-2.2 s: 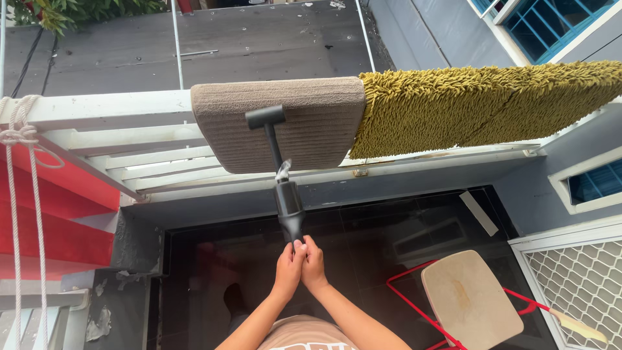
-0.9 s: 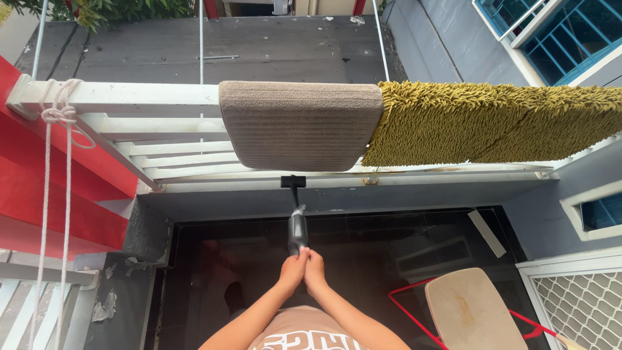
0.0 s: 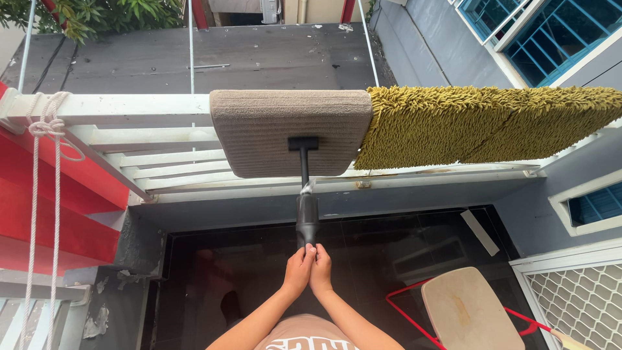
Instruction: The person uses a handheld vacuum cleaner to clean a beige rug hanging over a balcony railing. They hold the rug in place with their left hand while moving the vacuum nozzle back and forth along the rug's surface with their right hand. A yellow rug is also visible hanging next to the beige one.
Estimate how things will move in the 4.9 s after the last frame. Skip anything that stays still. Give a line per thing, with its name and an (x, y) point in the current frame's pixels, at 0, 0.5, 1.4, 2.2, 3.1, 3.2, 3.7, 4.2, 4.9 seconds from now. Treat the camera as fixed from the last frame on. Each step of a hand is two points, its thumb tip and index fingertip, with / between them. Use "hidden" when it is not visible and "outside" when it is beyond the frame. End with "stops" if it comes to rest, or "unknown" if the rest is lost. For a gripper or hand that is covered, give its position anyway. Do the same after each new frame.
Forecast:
black handheld vacuum cleaner: (307, 205) (305, 228) (326, 230) (332, 209) (332, 196) (326, 207) (337, 205) (314, 238) (318, 220)
left hand: (311, 250)/(312, 259) (316, 250)/(314, 271) (268, 162)/(266, 156) (297, 119)/(290, 80) stops
right hand: (309, 245)/(310, 257) (310, 250)/(306, 262) (335, 263)/(331, 275) (335, 250)/(328, 263) (334, 231)/(328, 245) (328, 238)/(324, 254) (339, 243)/(331, 258) (318, 261)/(320, 276) (321, 242)/(322, 263)

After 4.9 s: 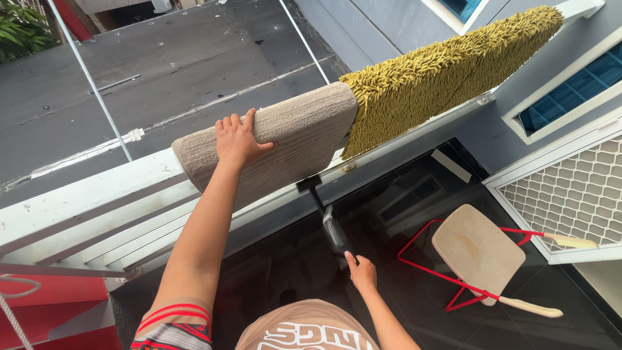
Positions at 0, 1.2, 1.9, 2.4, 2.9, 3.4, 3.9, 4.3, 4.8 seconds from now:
black handheld vacuum cleaner: (332, 229) (341, 224) (342, 228) (351, 203) (352, 211) (360, 218) (368, 185) (365, 207) (360, 216)
left hand: (275, 146)/(250, 107) (275, 146)/(249, 107) (273, 146)/(248, 108) (273, 147)/(249, 109) (273, 148)/(245, 110) (282, 140)/(245, 110) (278, 135)/(237, 116) (281, 133)/(240, 113) (270, 120)/(237, 121)
right hand: (346, 251)/(354, 270) (359, 252)/(363, 270) (357, 249)/(362, 268) (367, 233)/(365, 249) (370, 240)/(374, 258) (378, 242)/(385, 254) (392, 215)/(395, 229) (391, 236)/(396, 249) (381, 239)/(385, 253)

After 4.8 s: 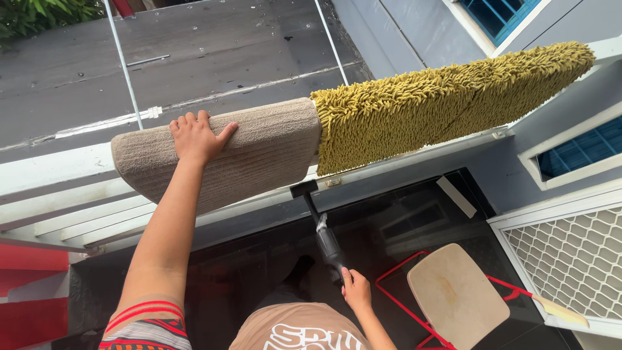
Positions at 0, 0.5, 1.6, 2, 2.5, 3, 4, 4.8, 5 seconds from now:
black handheld vacuum cleaner: (327, 239) (335, 217) (330, 230) (330, 217) (330, 221) (334, 221) (311, 226) (319, 224) (329, 221)
right hand: (342, 269)/(344, 285) (351, 263)/(348, 270) (349, 268)/(348, 282) (348, 259)/(346, 273) (351, 264)/(349, 279) (351, 267)/(348, 280) (336, 269)/(337, 284) (340, 269)/(341, 285) (348, 266)/(346, 282)

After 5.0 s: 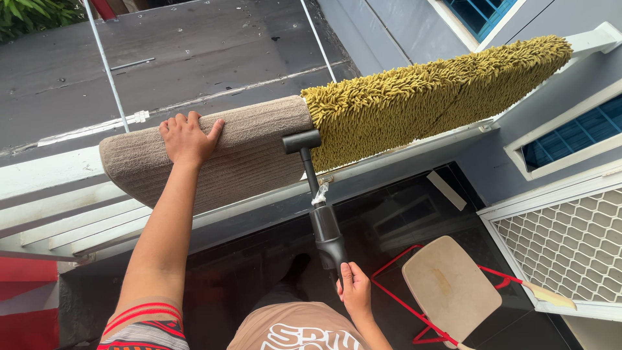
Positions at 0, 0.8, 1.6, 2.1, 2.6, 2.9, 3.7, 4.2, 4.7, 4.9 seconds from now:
black handheld vacuum cleaner: (324, 220) (312, 226) (327, 219) (334, 216) (314, 220) (304, 226) (297, 223) (294, 224) (269, 232) (259, 236)
left hand: (222, 121)/(195, 121) (223, 119)/(196, 119) (225, 121)/(198, 120) (225, 120)/(199, 119) (224, 118)/(199, 118) (221, 116)/(199, 114) (147, 135)/(129, 123) (135, 139)/(117, 124) (142, 145)/(124, 126) (143, 145)/(124, 126)
right hand: (343, 264)/(341, 280) (336, 267)/(336, 282) (342, 264)/(341, 280) (347, 262)/(342, 277) (330, 266)/(330, 281) (327, 271)/(326, 285) (312, 274)/(310, 290) (303, 272)/(295, 290) (283, 282)/(275, 300) (270, 285)/(265, 303)

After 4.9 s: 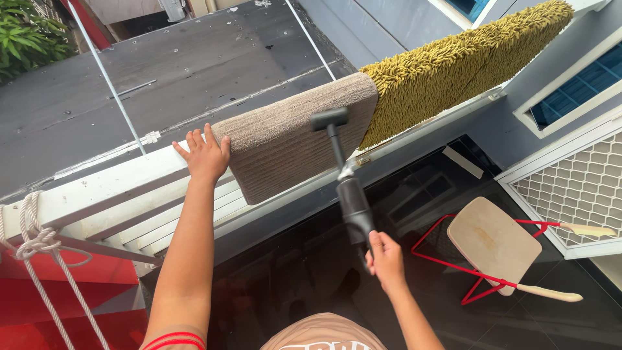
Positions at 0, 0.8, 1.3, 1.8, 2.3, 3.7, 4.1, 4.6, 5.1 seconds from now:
black handheld vacuum cleaner: (352, 194) (344, 200) (358, 202) (324, 216) (291, 233) (310, 215) (311, 212) (345, 194) (320, 207)
right hand: (372, 232)/(370, 249) (366, 238)/(366, 254) (376, 241)/(371, 258) (354, 253)/(353, 268) (324, 267)/(327, 281) (344, 249)/(344, 264) (339, 251)/(341, 268) (368, 229)/(363, 247) (355, 243)/(352, 258)

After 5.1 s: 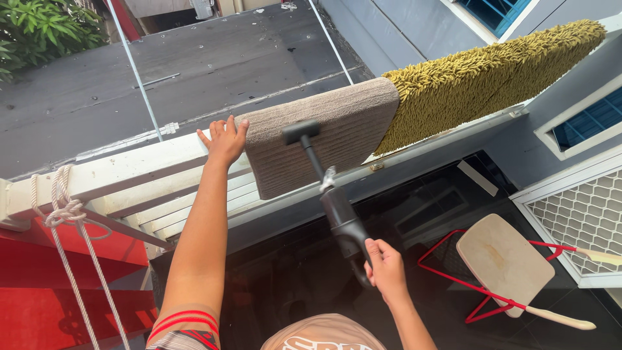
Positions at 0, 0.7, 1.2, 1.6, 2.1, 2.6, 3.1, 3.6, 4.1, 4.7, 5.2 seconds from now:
black handheld vacuum cleaner: (336, 204) (323, 213) (308, 223) (369, 194) (368, 194) (370, 194) (381, 186) (417, 168) (444, 162) (398, 185) (398, 179)
left hand: (245, 123)/(232, 118) (243, 122)/(230, 118) (245, 124)/(231, 119) (247, 128)/(228, 120) (244, 129)/(225, 120) (234, 121)/(218, 126) (259, 114)/(250, 117) stops
right hand: (369, 241)/(364, 256) (357, 247)/(358, 265) (342, 258)/(343, 273) (385, 233)/(381, 249) (393, 228)/(389, 243) (403, 225)/(402, 239) (415, 215)/(416, 227) (442, 201)/(440, 214) (462, 194)/(456, 207) (434, 210)/(434, 222) (432, 206)/(432, 219)

